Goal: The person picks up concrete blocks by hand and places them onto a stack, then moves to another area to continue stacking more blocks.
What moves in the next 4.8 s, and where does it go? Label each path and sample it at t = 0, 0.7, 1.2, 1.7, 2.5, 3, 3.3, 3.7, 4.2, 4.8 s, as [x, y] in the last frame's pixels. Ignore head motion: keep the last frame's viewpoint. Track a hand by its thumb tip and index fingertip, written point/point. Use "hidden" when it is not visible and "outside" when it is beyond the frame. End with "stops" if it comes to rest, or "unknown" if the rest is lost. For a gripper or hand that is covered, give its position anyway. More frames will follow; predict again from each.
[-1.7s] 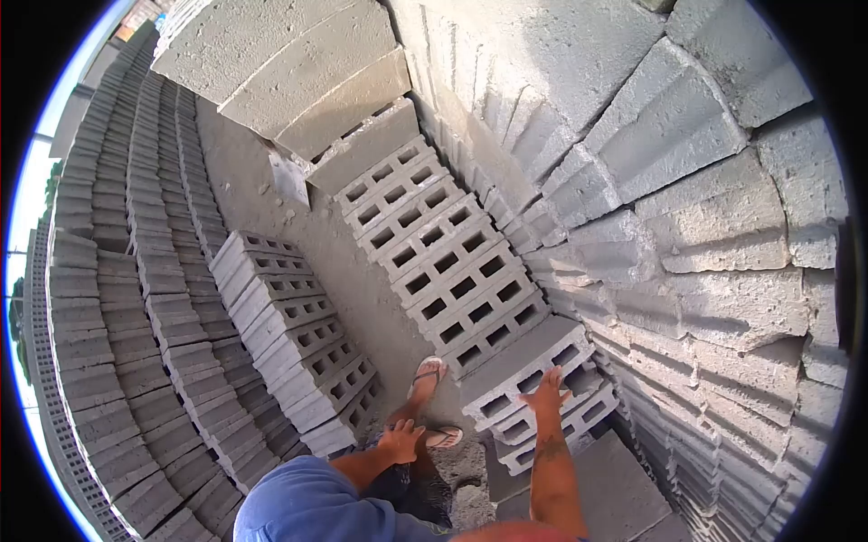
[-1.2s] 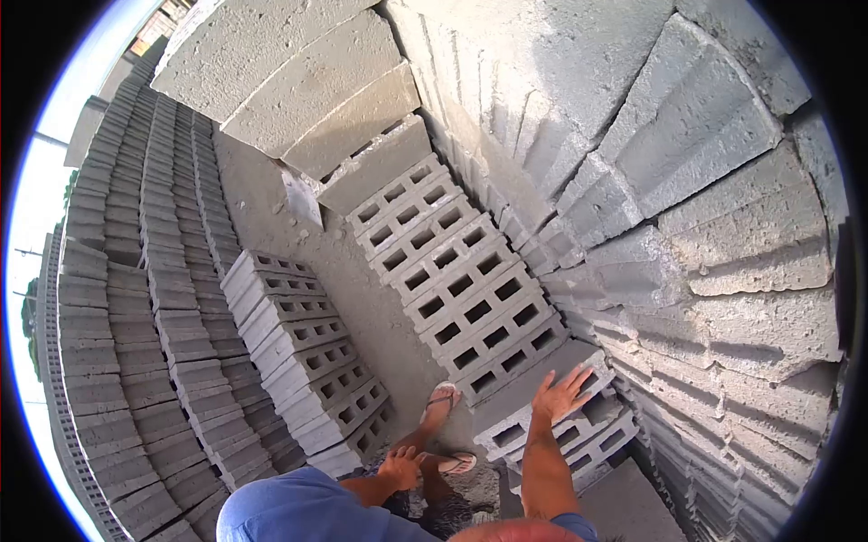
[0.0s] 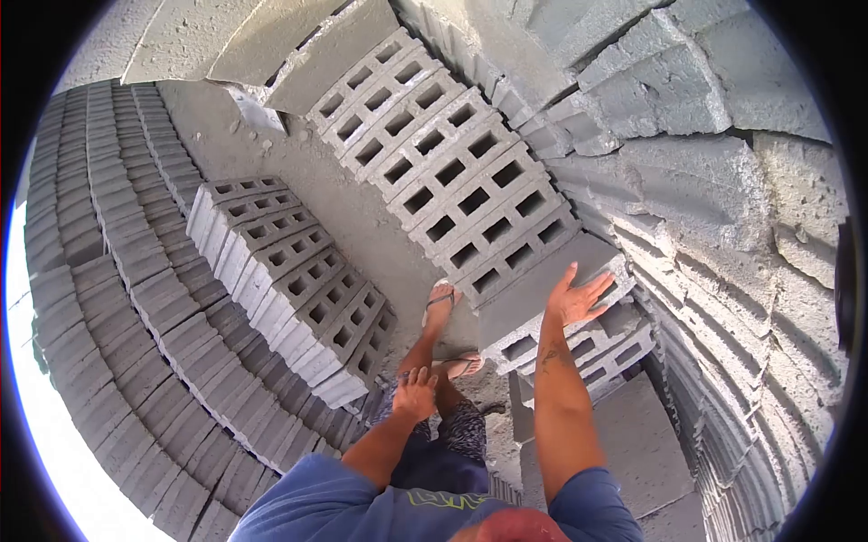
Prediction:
left hand: [431, 404]/[435, 375] [428, 393]/[429, 373] [430, 391]/[426, 370] [431, 391]/[427, 373] [424, 390]/[422, 368] [422, 388]/[421, 366] [423, 387]/[424, 366] [426, 389]/[428, 368] [427, 391]/[429, 370] [427, 382]/[428, 364]

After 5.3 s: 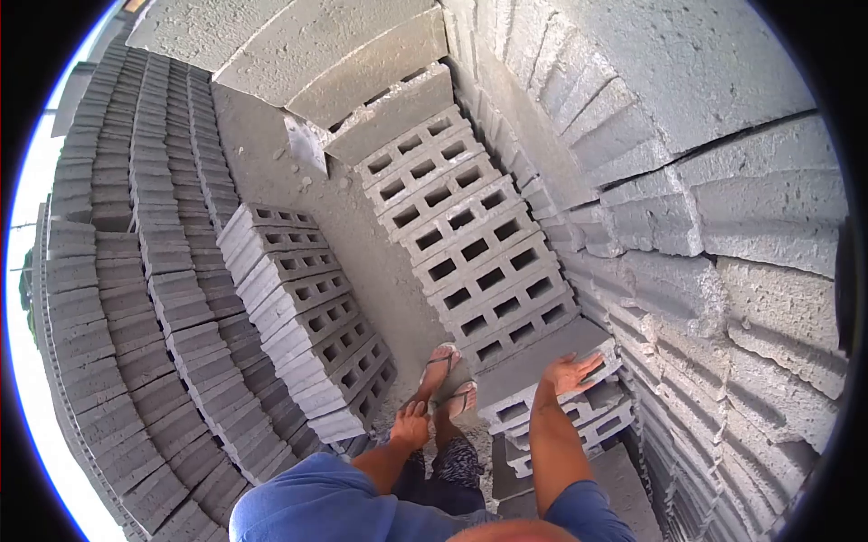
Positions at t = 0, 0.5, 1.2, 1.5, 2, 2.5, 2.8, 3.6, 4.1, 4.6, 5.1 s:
gray hollow concrete block: [355, 405] [355, 405] [355, 405] [355, 405] [355, 405] [355, 405] [355, 405] [478, 401] [527, 365] stops
gray hollow concrete block: [343, 379] [343, 379] [343, 379] [343, 379] [343, 379] [343, 379] [343, 379] [343, 379] [343, 379] [357, 374] [383, 391]
left hand: [425, 430]/[427, 416] [420, 434]/[424, 420] [408, 442]/[412, 430] [406, 448]/[410, 434] [414, 445]/[418, 431] [403, 439]/[402, 423] [365, 430]/[369, 413] [435, 465]/[461, 446] [430, 522]/[446, 506] [350, 399]/[360, 382] [357, 422]/[378, 402]
right hand: [579, 355]/[601, 353] [578, 352]/[601, 352] [568, 356]/[597, 355] [566, 354]/[595, 355] [568, 357]/[595, 354] [565, 351]/[595, 355] [564, 346]/[595, 354] [507, 509]/[532, 503] [487, 485]/[496, 475] [542, 358]/[569, 355] [546, 356]/[568, 349]

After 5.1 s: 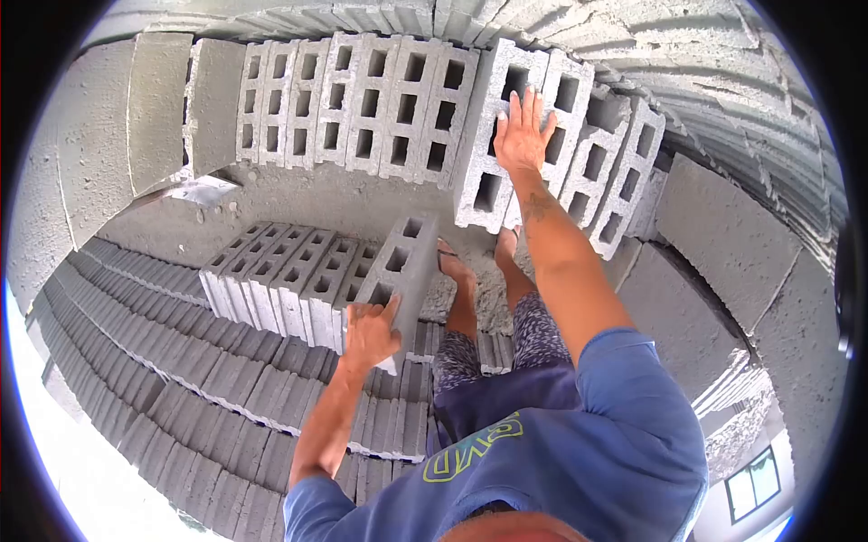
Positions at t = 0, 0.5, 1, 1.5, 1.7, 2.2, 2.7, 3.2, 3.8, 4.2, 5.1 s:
gray hollow concrete block: [496, 133] [496, 133] [496, 133] [496, 133] [496, 133] [496, 133] [496, 133] [513, 140] [476, 136] stops
gray hollow concrete block: [395, 285] [442, 148] [439, 166] [460, 147] [461, 125] [467, 112] [470, 109] [470, 109] [466, 115] [469, 116] [472, 107]
left hand: [394, 333]/[396, 298] [468, 255]/[459, 221] [404, 247]/[416, 238] [404, 222]/[424, 206] [405, 201]/[427, 185] [413, 193]/[430, 179] [413, 208]/[436, 197] [432, 204]/[459, 187] [408, 195]/[426, 185] [409, 198]/[430, 189] [332, 355]/[342, 355]
right hand: [503, 116]/[517, 92] [509, 117]/[524, 93] [438, 167]/[444, 130] [451, 135]/[464, 119] [459, 114]/[472, 98] [462, 101]/[476, 84] [468, 106]/[476, 75] [520, 116]/[528, 86] [465, 94]/[471, 71] [470, 108]/[479, 83] [360, 293]/[367, 279]

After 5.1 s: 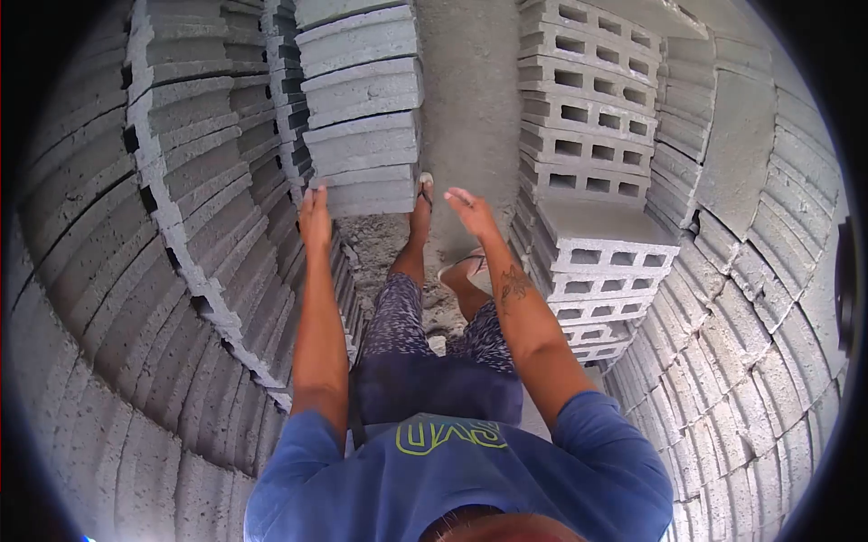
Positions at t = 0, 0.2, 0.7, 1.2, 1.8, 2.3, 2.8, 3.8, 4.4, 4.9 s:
gray hollow concrete block: [369, 194] [363, 195] [426, 209] [617, 211] [622, 207] [625, 221] stops
gray hollow concrete block: [364, 146] [364, 146] [364, 146] [364, 146] [364, 146] [364, 146] [395, 159] [625, 173] [623, 207] [623, 207]
gray hollow concrete block: [361, 95] [361, 95] [361, 95] [361, 95] [361, 95] [361, 95] [361, 95] [361, 95] [366, 111] [451, 113]
left hand: [322, 184]/[307, 187] [315, 179]/[317, 182] [368, 232]/[373, 225] [409, 220]/[383, 199] [408, 254]/[394, 235] [302, 129]/[304, 137] [333, 167]/[343, 167] [347, 128]/[341, 135] [302, 65]/[318, 83] [356, 75]/[368, 107]
right hand: [447, 199]/[450, 193] [414, 176]/[422, 160] [471, 205]/[481, 195] [607, 226]/[620, 233] [605, 218]/[619, 224] [452, 142]/[463, 132] [441, 149]/[449, 140] [622, 176]/[639, 178] [414, 87]/[417, 80] [500, 111]/[497, 105]

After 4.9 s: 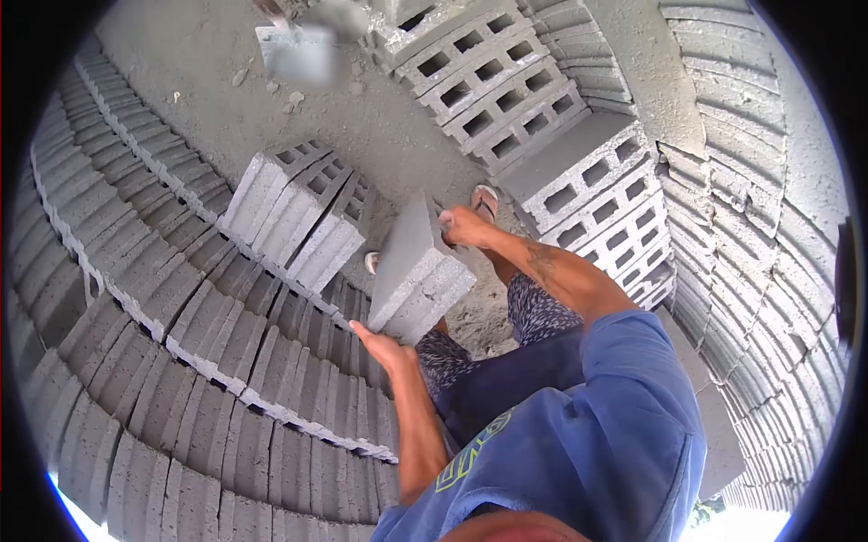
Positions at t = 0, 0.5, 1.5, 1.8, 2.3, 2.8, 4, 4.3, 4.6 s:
gray hollow concrete block: [418, 271] [585, 143] [536, 131] stops
gray hollow concrete block: [334, 236] [334, 236] [329, 246] [348, 235] [509, 135] [516, 95] [568, 127] stops
gray hollow concrete block: [300, 211] [300, 211] [300, 211] [300, 211] [300, 211] [300, 211] [322, 207] [444, 112] [499, 68]
left hand: [352, 319]/[370, 307] [387, 294]/[394, 284] [273, 268]/[290, 263] [299, 276]/[315, 268] [399, 205]/[410, 203] [311, 292]/[306, 287] [264, 257]/[291, 234] [317, 203]/[340, 192] [318, 261]/[320, 256]
right hand: [445, 238]/[441, 229] [559, 171]/[576, 159] [358, 212]/[358, 200] [386, 207]/[382, 197] [552, 151]/[563, 138] [525, 123]/[545, 106] [374, 165]/[372, 154] [486, 105]/[500, 93] [493, 81]/[514, 67]

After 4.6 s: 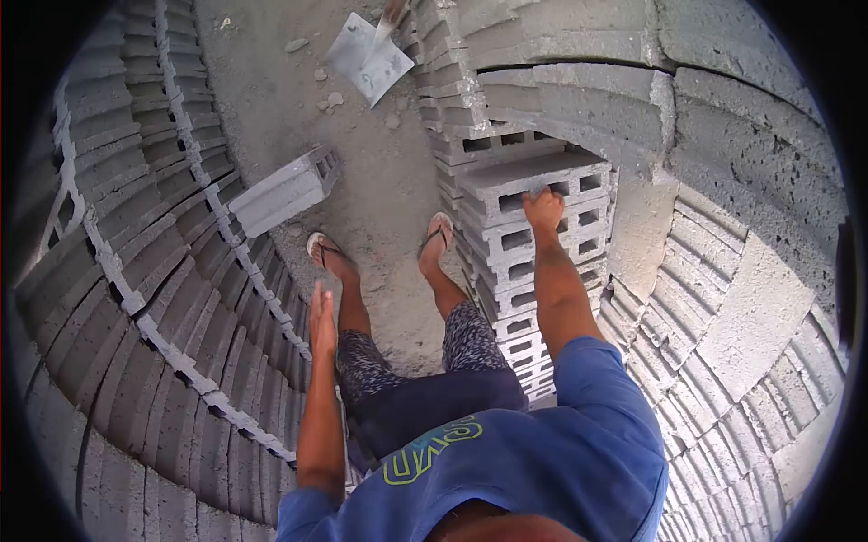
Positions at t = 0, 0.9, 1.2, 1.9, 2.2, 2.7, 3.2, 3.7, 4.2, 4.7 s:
gray hollow concrete block: [534, 186] [553, 236] stops
gray hollow concrete block: [285, 192] [293, 196] [324, 244] [506, 192] [495, 175] [536, 157] stops
left hand: [328, 291]/[321, 281] [253, 212]/[250, 216] [283, 293]/[267, 278] [465, 209]/[433, 191] [448, 226]/[425, 205] [320, 328]/[310, 316] [247, 305]/[236, 284] [249, 366]/[242, 347] [232, 353]/[230, 354] [327, 150]/[345, 118]
right hand: [523, 192]/[543, 188] [325, 179]/[324, 175] [361, 230]/[375, 217] [568, 207]/[578, 199] [529, 163]/[545, 155] [504, 227]/[528, 210] [569, 398]/[572, 395] [559, 355]/[555, 342] [571, 309]/[567, 288] [479, 394]/[475, 387]

